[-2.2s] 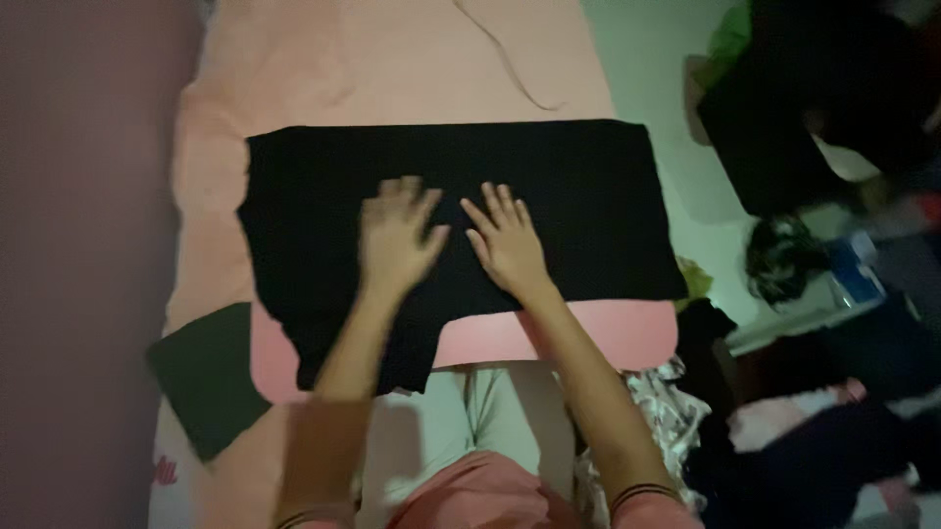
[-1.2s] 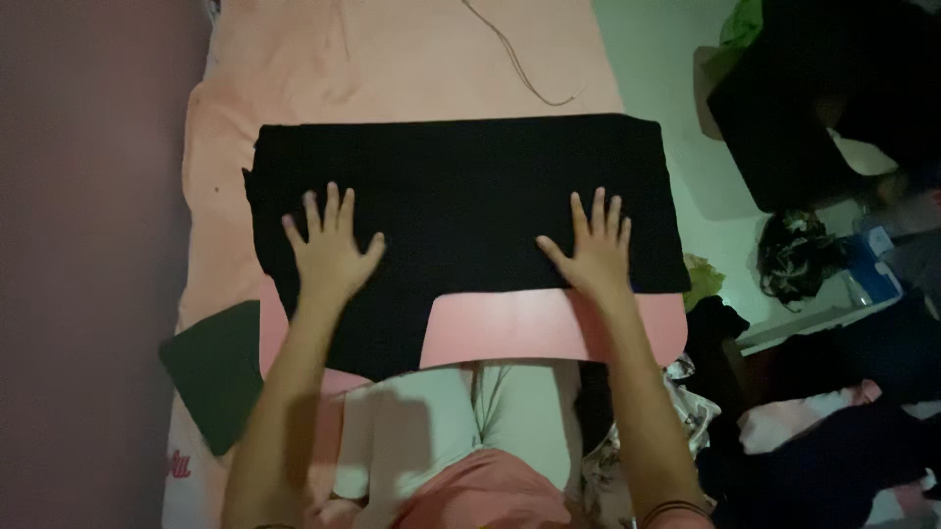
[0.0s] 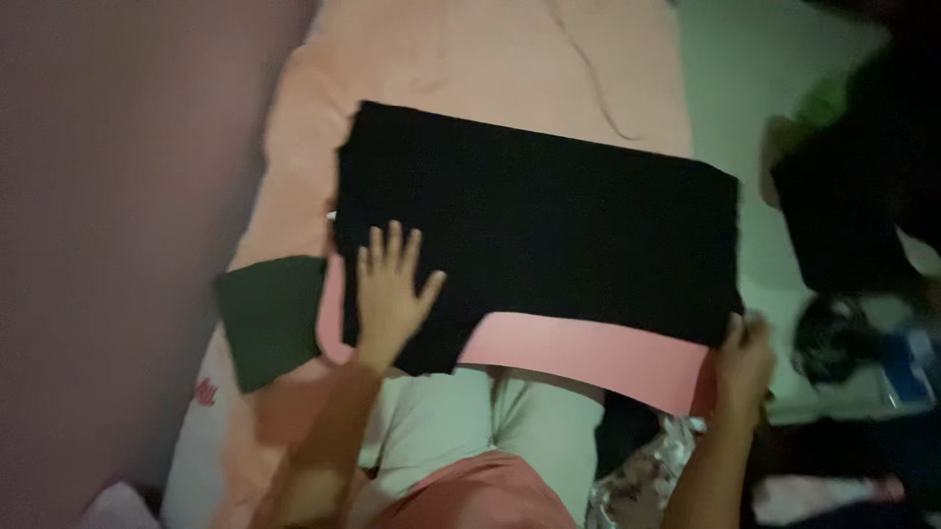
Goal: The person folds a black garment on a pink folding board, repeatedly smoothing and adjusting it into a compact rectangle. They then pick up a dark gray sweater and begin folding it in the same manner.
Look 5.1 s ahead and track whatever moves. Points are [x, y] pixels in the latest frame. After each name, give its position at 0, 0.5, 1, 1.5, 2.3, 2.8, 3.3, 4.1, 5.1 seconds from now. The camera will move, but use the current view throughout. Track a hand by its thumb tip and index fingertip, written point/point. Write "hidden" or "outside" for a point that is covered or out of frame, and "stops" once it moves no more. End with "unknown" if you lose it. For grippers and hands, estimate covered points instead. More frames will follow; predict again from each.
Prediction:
black T-shirt: [537, 235] [532, 223] [516, 215] [526, 224] [511, 240] [510, 240] [515, 233] [514, 236] [498, 248]
left hand: [438, 274]/[413, 230] [441, 310]/[405, 268] [448, 345]/[440, 314] [402, 313]/[355, 270] [350, 324]/[337, 338] [318, 303]/[303, 290] [380, 281]/[356, 241] [443, 263]/[416, 222] [431, 320]/[399, 274]
right hand: [733, 313]/[744, 313] [447, 230]/[440, 198] [393, 193]/[382, 157] [393, 198]/[383, 163] [421, 357]/[417, 346] [432, 279]/[426, 265] [400, 278]/[395, 237] [446, 241]/[457, 204] [634, 327]/[674, 298]

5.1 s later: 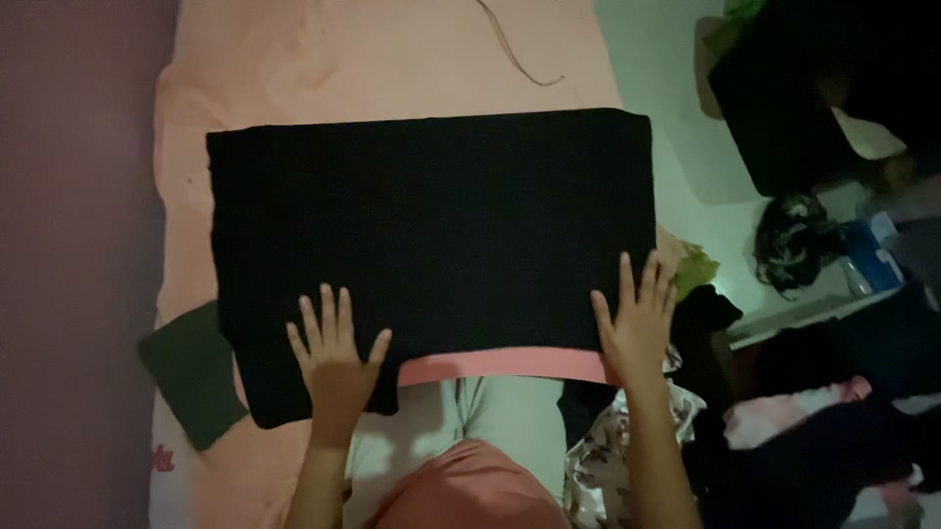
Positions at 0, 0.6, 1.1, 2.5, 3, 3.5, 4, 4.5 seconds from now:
black T-shirt: [437, 240] [439, 238] [441, 248] [451, 265] [458, 258] [448, 229] [476, 210] [474, 207]
left hand: [384, 329]/[338, 290] [431, 230]/[407, 191] [437, 244]/[412, 206] [241, 397]/[264, 390] [307, 424]/[284, 415] [237, 307]/[245, 304] [283, 147]/[284, 163] [234, 175]/[231, 178]
right hand: [594, 290]/[630, 252] [447, 219]/[456, 176] [590, 243]/[621, 208] [615, 312]/[638, 276] [641, 383]/[639, 341] [695, 291]/[688, 289] [682, 202]/[689, 211] [684, 209]/[697, 209]

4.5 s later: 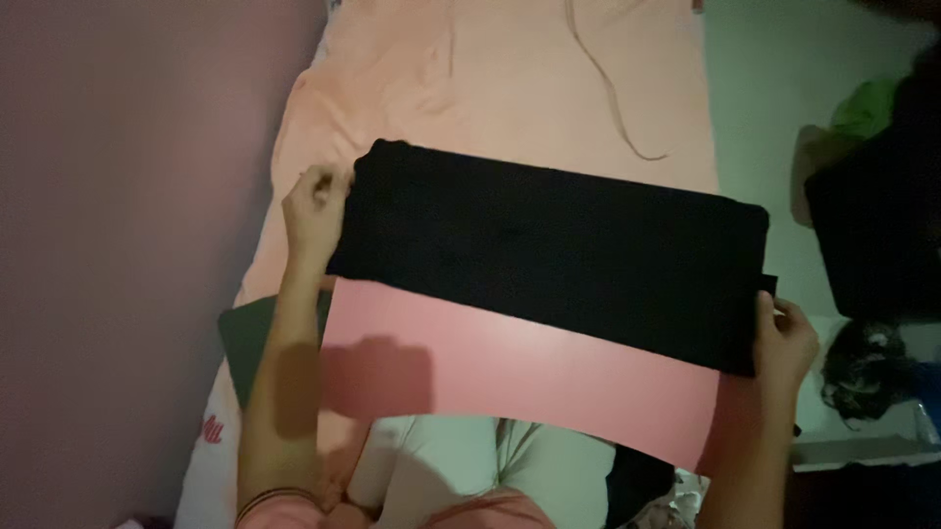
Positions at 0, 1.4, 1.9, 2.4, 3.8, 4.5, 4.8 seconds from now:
black T-shirt: [551, 250] [528, 249] [529, 253] [514, 250] [537, 255] stops
left hand: [347, 174]/[341, 176] [345, 259]/[327, 235] [400, 229]/[394, 226] [518, 292]/[529, 269] [355, 232]/[345, 229] [388, 252]/[344, 227] [382, 261]/[361, 228]
right hand: [760, 299]/[773, 302] [743, 293]/[754, 303] [748, 276]/[761, 282] [599, 285]/[608, 259] [437, 275]/[428, 256] [468, 327]/[474, 303] [472, 317]/[473, 304]

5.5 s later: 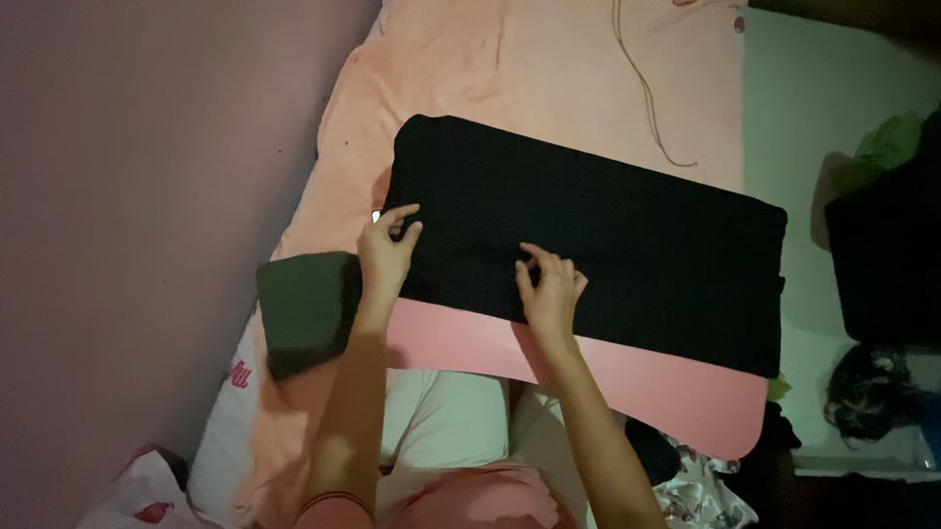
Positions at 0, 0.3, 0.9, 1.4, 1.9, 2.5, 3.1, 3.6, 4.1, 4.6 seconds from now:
black T-shirt: [581, 245] [580, 254] [565, 247] [551, 242] [545, 248] [547, 260] [553, 254] [544, 255] [542, 254] [532, 252]
left hand: [422, 223]/[413, 203] [428, 230]/[425, 213] [480, 272]/[477, 235] [464, 270]/[456, 232] [360, 291]/[335, 295] [338, 296]/[313, 300] [561, 339]/[569, 307] [579, 343]/[582, 299] [591, 366]/[582, 302] [582, 367]/[574, 301]
right hand: [520, 267]/[526, 249] [526, 259]/[530, 243] [566, 296]/[580, 258] [729, 321]/[759, 303] [757, 377]/[764, 384] [757, 440]/[756, 444] [590, 340]/[599, 307] [673, 368]/[706, 340] [690, 383]/[726, 358] [676, 418]/[704, 375]

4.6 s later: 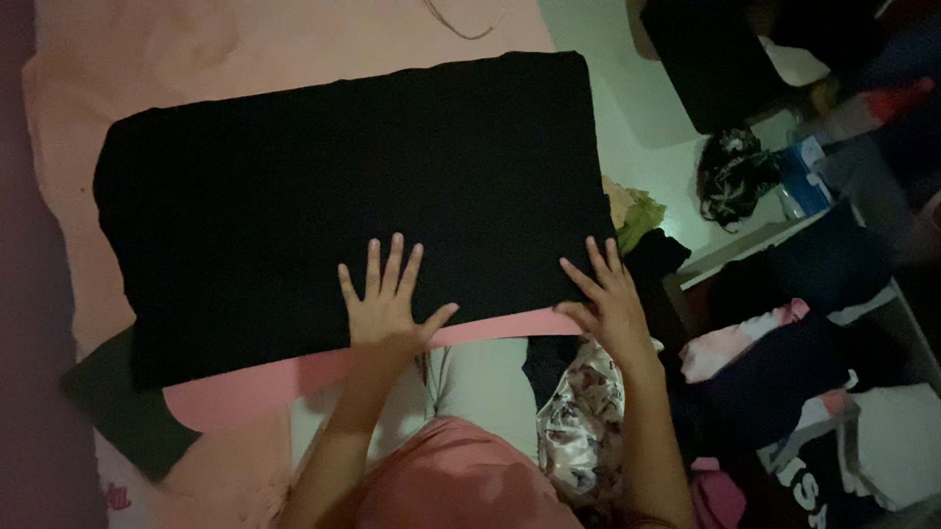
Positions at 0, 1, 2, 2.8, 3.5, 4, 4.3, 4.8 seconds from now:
black T-shirt: [360, 213] [370, 211] [386, 220] [381, 219] [382, 222] [411, 235] [422, 241] [390, 216]
left hand: [452, 309]/[416, 248] [443, 313]/[416, 246] [253, 269]/[199, 236] [269, 253]/[197, 220] [280, 136]/[223, 94] [178, 92]/[152, 126] [215, 121]/[200, 128] [124, 85]/[118, 67]
right hand: [555, 313]/[563, 260] [423, 305]/[427, 252] [462, 261]/[476, 209] [464, 221]/[479, 170] [491, 101]/[501, 65] [557, 73]/[569, 86] [563, 81]/[571, 83] [603, 74]/[598, 66]

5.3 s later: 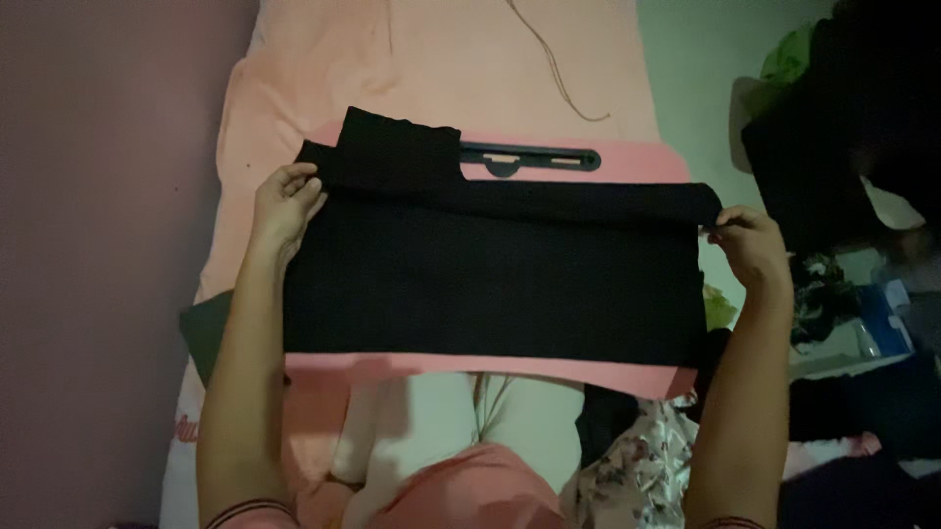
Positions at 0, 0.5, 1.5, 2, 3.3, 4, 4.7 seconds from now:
black T-shirt: [493, 257] [498, 261] [500, 272] [499, 281] [498, 284] [477, 282] [465, 281]
left hand: [316, 178]/[312, 166] [342, 202]/[321, 183] [332, 272]/[311, 257] [339, 298]/[319, 282] [320, 332]/[304, 319] [423, 236]/[416, 212] [433, 242]/[422, 205]
right hand: [718, 228]/[718, 222] [727, 225]/[709, 226] [717, 264]/[712, 243] [720, 270]/[713, 247] [714, 307]/[708, 283] [524, 262]/[519, 234] [646, 257]/[671, 226]

